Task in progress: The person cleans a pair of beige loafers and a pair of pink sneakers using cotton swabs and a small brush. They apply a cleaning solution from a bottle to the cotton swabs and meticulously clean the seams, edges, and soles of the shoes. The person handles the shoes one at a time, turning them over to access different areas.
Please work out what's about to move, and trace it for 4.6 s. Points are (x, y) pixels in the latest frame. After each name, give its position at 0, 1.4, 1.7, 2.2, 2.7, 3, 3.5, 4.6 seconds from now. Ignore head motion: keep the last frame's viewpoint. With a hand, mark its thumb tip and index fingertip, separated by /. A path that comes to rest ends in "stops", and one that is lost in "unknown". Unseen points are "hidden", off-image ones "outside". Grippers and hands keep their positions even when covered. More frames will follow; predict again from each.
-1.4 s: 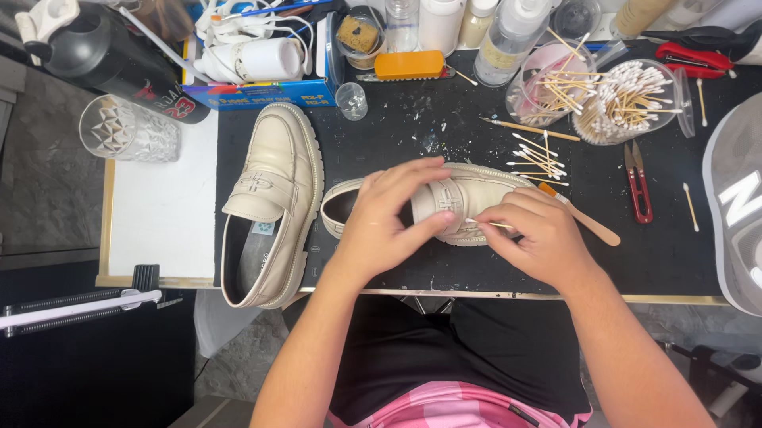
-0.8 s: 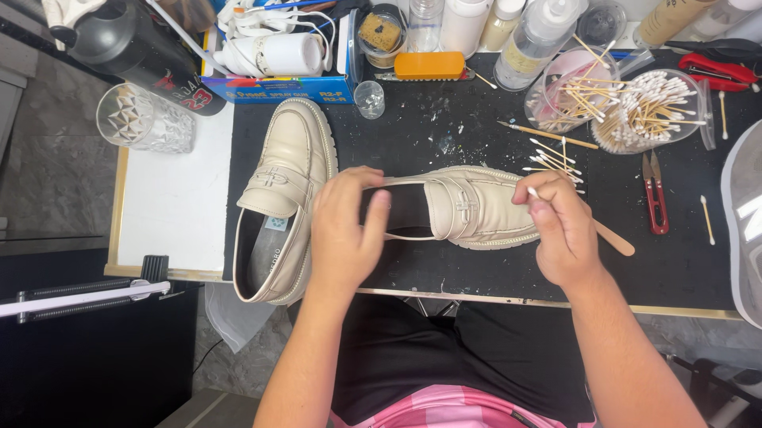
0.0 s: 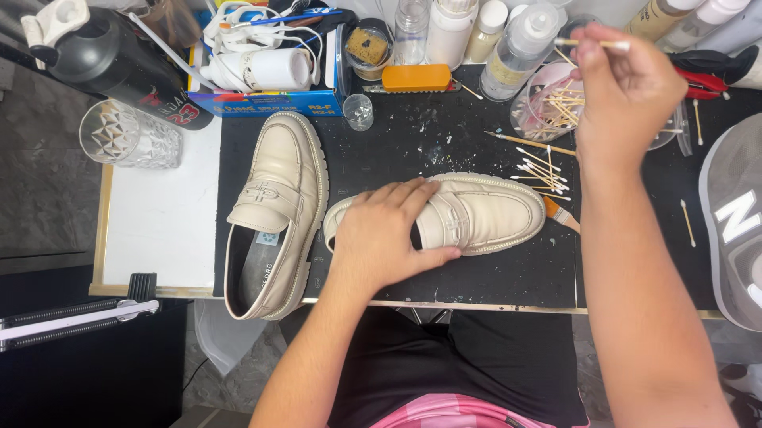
beige loafer: (437, 218) (436, 233) stops
wooden cotton swab: (592, 44) (491, 233) (490, 233) (490, 237) (486, 245) (487, 244) stops
left hand: (457, 253)/(430, 184) (455, 281)/(437, 208) stops
right hand: (589, 49)/(593, 36) (486, 237)/(484, 229) (483, 239)/(483, 230) stops

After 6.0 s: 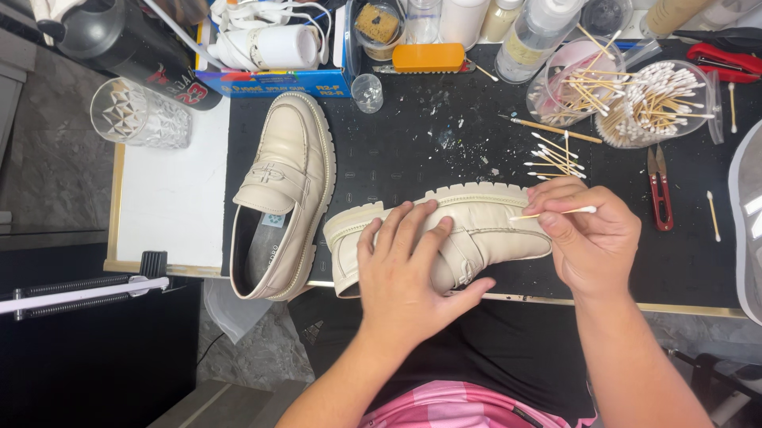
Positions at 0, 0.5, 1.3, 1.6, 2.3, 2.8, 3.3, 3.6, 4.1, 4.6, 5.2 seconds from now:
beige loafer: (443, 238) (441, 244) (439, 244) (438, 243) (427, 233) (432, 221) stops
wooden cotton swab: (554, 214) (513, 239) (493, 260) (492, 261) (487, 200) (474, 247) (474, 262) (483, 250) (483, 259) (506, 240) hidden
left hand: (484, 284)/(445, 227) (455, 237)/(445, 238) (423, 231)/(423, 226) (425, 232)/(423, 231) (455, 306)/(406, 196) (456, 274)/(404, 202) (429, 271)/(405, 200) (429, 270)/(403, 200) (428, 267)/(402, 197) (428, 266)/(402, 199) (433, 272)/(401, 197)
right hand: (537, 219)/(546, 215) (511, 242)/(525, 236) (485, 268)/(501, 268) (486, 266)/(504, 266) (484, 189)/(489, 192) (468, 244)/(469, 236) (459, 249)/(462, 241) (468, 244)/(470, 237) (471, 243)/(473, 237) (480, 241)/(519, 248) (457, 233)/(514, 236)

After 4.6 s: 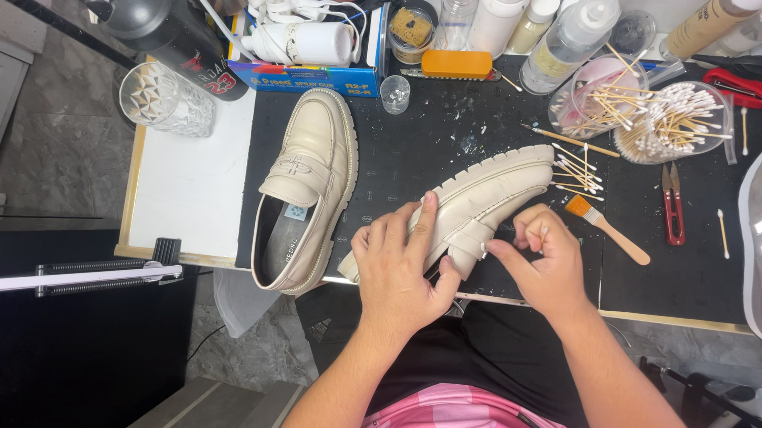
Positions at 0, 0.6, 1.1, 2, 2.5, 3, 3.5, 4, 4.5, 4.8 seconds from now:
beige loafer: (452, 214) (452, 213) (446, 209) (446, 215) (445, 216) (444, 212) (433, 194) (444, 180) (448, 189) (446, 187)
wooden cotton swab: (524, 241) hidden hidden (485, 228) (478, 221) (489, 202) (495, 143) (516, 147) (521, 153) (516, 158)
left hand: (448, 263)/(428, 194) (453, 269)/(427, 192) (446, 261)/(420, 184) (457, 266)/(421, 182) (458, 267)/(422, 183) (454, 264)/(420, 181) (485, 425)/(524, 383) (448, 390)/(482, 354) (422, 352)/(461, 320) (398, 191)/(429, 156)
right hand: (497, 241)/(537, 249) (476, 232)/(535, 237) (488, 235)/(539, 235) (497, 234)/(487, 222) (490, 230)/(484, 218) (503, 201)/(502, 194) (499, 146)/(501, 140) (521, 155)/(523, 155) (522, 154)/(525, 155) (517, 163)/(522, 158)

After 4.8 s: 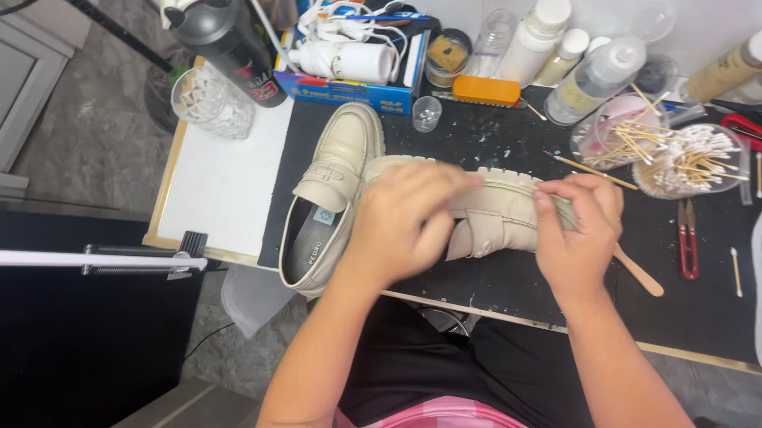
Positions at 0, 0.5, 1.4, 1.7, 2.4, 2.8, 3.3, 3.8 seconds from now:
beige loafer: (472, 210) (474, 210) (467, 212) (466, 209) (475, 208) (470, 234) (492, 227) (497, 226)
wooden cotton swab: (539, 189) (506, 223) (514, 230) (507, 221) (558, 200) (550, 203) (539, 229) (527, 244)
left hand: (435, 207)/(467, 178) (446, 189)/(463, 174) (447, 190)/(463, 176) (447, 190)/(461, 175) (427, 205)/(425, 140) (419, 269)/(406, 176) (482, 289)/(450, 242) (463, 246)/(462, 227)
right hand: (540, 193)/(545, 189) (509, 235)/(503, 222) (507, 244)/(489, 233) (505, 237)/(492, 223) (559, 201)/(562, 199) (555, 199)/(560, 197) (530, 230)/(531, 219) (511, 242)/(511, 232)

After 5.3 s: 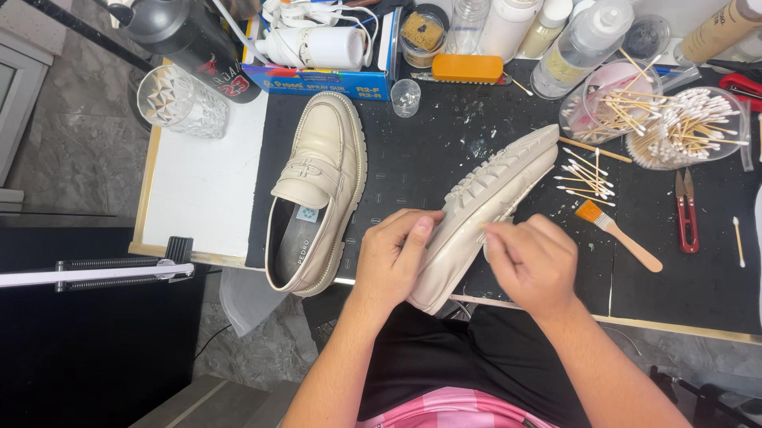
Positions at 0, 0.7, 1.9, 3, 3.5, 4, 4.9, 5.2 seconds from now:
beige loafer: (479, 216) (466, 208) (445, 241) (468, 218) (442, 203) (448, 203) stops
wooden cotton swab: (488, 231) (576, 228) (559, 230) (559, 230) (559, 230) (559, 230) (643, 114) hidden
left hand: (428, 219)/(438, 216) (441, 221)/(437, 200) (380, 221)/(446, 236) (376, 302)/(366, 278) (484, 236)/(480, 175) (476, 233)/(476, 179) stops
right hand: (487, 233)/(485, 228) (580, 236)/(578, 232) (520, 189)/(482, 161) (538, 223)/(561, 158) (500, 200)/(506, 170) (598, 216)/(606, 208) (641, 122)/(649, 116) (588, 200)/(591, 196)

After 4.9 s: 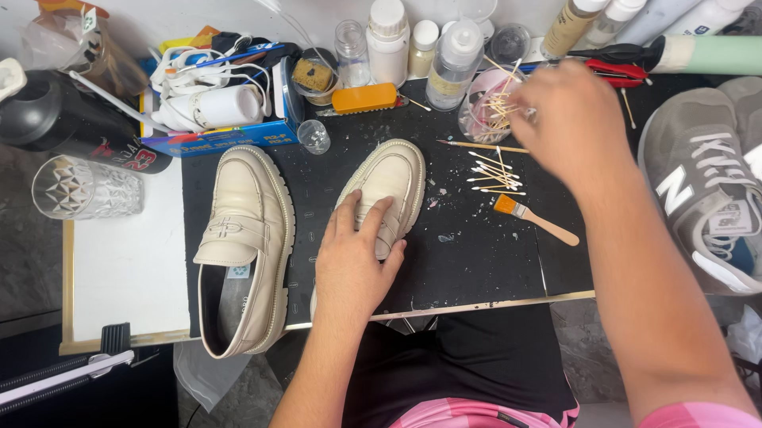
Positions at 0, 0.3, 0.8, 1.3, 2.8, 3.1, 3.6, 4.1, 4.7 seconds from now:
beige loafer: (369, 224) (369, 224) (367, 225) (388, 220) (388, 220) (388, 220) (388, 220) (372, 227) (371, 240)
wooden cotton swab: hidden (493, 188) (497, 181) (490, 203) (492, 196) (492, 197) (493, 195) (511, 68) (507, 41)
left hand: (400, 246)/(388, 197) (400, 246)/(389, 198) (406, 238)/(387, 192) (479, 35)/outside (462, 50)/(467, 18) (467, 54)/(466, 20) (466, 51)/(466, 10) (421, 236)/(385, 193) (381, 248)/(341, 189)
right hand: (514, 118)/(520, 112) (497, 192)/(499, 188) (493, 185)/(498, 179) (486, 202)/(490, 201) (492, 199)/(494, 196) (491, 199)/(493, 197) (493, 199)/(494, 194) (511, 71)/(514, 70) (507, 44)/(507, 45)

